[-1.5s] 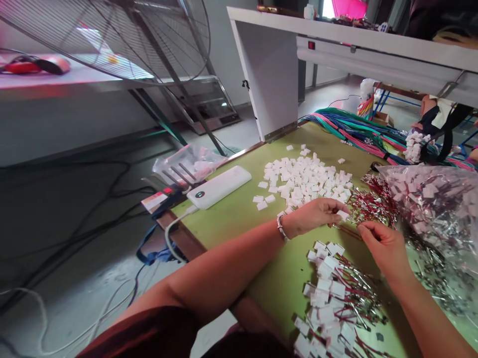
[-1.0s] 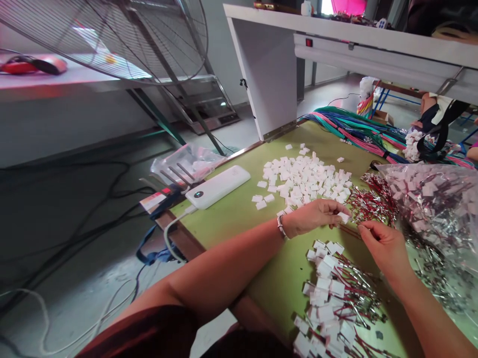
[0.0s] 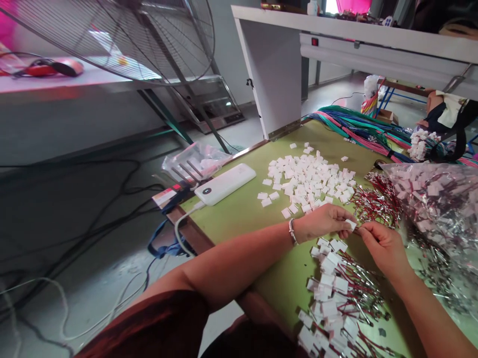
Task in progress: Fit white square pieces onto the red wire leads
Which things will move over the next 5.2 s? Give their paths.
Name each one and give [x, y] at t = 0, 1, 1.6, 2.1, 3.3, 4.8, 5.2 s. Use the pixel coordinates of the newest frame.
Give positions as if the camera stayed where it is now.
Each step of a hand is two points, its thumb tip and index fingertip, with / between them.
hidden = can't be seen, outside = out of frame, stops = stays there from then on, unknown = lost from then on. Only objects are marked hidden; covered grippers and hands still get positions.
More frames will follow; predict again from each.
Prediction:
white square piece: [351, 225] [350, 232] [336, 258] hidden hidden hidden hidden
red wire lead: [360, 230] [360, 234] [350, 263] hidden hidden hidden hidden
left hand: [352, 229]/[358, 227] [350, 237]/[359, 234] [331, 197]/[330, 196] [329, 206]/[331, 206] [351, 232]/[353, 227] [342, 204]/[342, 207] [349, 212]/[351, 214]
right hand: [360, 230]/[359, 237] [359, 236]/[357, 242] [347, 251]/[349, 264] [355, 228]/[355, 232] [360, 229]/[357, 233] [357, 224]/[361, 239] [350, 230]/[357, 246]

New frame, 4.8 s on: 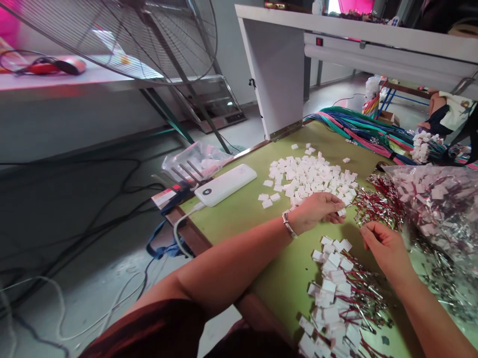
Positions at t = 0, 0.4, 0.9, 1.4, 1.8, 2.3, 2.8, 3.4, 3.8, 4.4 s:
white square piece: [341, 212] [347, 220] [352, 229] [354, 229] [354, 226] [354, 235] hidden hidden hidden hidden
red wire lead: [361, 227] [354, 232] [359, 234] [363, 233] [363, 233] [367, 243] hidden hidden hidden hidden
bunch of red leads with white pieces: [340, 294] [340, 294] [340, 294] [340, 294] [340, 294] [340, 294] [333, 325] [345, 304] [394, 290] outside
clear bag of assembled leads: [436, 203] [436, 203] [436, 203] [436, 203] [436, 203] [436, 203] [436, 203] [436, 203] [436, 203] outside
left hand: [345, 207]/[345, 210] [353, 215]/[354, 217] [353, 227]/[355, 227] [357, 229]/[354, 228] [352, 229]/[353, 228] [355, 226]/[352, 229] [360, 262]/[342, 268] [364, 257]/[340, 263] [354, 226]/[346, 234] outside
right hand: [361, 228]/[365, 243] [354, 233]/[361, 250] [356, 233]/[361, 249] [357, 236]/[360, 249] [358, 235]/[358, 244] [360, 242]/[359, 251] outside/[343, 279] [366, 325]/[351, 280] [385, 309]/[380, 295] outside

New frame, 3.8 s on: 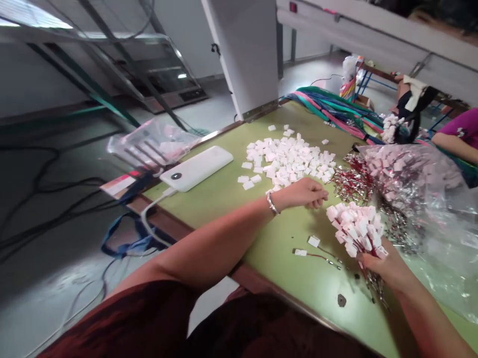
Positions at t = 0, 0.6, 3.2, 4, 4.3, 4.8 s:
bunch of red leads with white pieces: [360, 239] outside hidden hidden hidden hidden
red lead with white piece: [320, 246] [320, 246] [320, 246] [320, 246] [327, 252] [323, 264]
left hand: [329, 197]/[323, 205] [464, 206]/[454, 199] outside [335, 232]/[336, 231] [318, 259]/[324, 242] [333, 221]/[329, 222]
right hand: [354, 254]/[350, 246] outside/[468, 292] unknown

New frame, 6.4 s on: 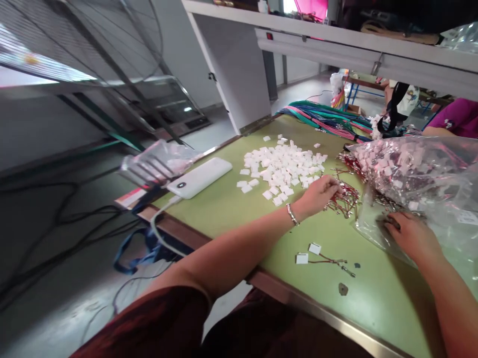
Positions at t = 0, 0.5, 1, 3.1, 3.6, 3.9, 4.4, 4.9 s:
clear bag of assembled leads: [403, 172] [403, 172] [403, 172] [403, 172] [401, 167] [399, 164] [400, 165] [419, 153]
red wire lead with metal end: hidden hidden hidden [345, 246] [334, 238] stops
left hand: [336, 189]/[338, 193] [322, 200]/[328, 203] [339, 216]/[339, 219] [348, 240]/[342, 236] [414, 208]/[416, 193] [407, 190]/[403, 194] [412, 192]/[408, 196] [415, 141]/[416, 144]
right hand: [388, 221]/[387, 218] [381, 220]/[376, 219] [376, 218]/[373, 219] [394, 202]/[389, 214] [432, 184]/[429, 189] [460, 188]/[452, 191] [440, 212]/[438, 220] [419, 201]/[415, 200]

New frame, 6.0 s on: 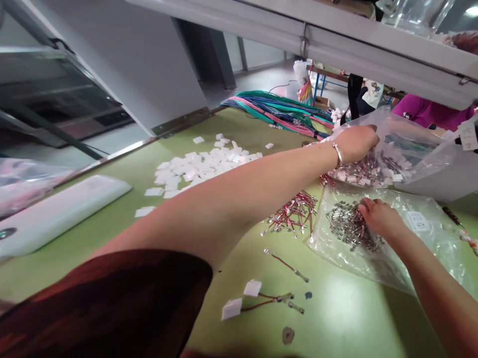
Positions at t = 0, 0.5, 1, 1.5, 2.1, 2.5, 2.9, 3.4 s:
clear bag of assembled leads: [381, 152] [381, 153] [379, 159] [375, 160] [376, 164] [377, 169] [382, 179] [355, 176]
left hand: [369, 146]/[369, 149] [367, 148]/[371, 151] [367, 155]/[369, 157] [368, 160]/[369, 163] [366, 167]/[369, 170] [364, 174]/[370, 175] [379, 180]/[387, 172] [291, 183]/[299, 169]
right hand: [362, 205]/[365, 202] [401, 205]/[408, 205] [400, 198]/[398, 192] [406, 200]/[406, 184] [457, 204]/[462, 188] outside outside [346, 223]/[344, 203]

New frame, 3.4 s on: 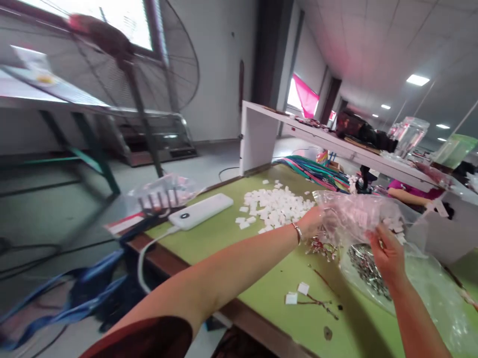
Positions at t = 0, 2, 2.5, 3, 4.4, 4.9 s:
right hand: [368, 235]/[367, 225] [399, 240]/[402, 237] [359, 241]/[357, 238] [327, 251]/[322, 250] [325, 259]/[314, 253] [358, 258]/[355, 257]

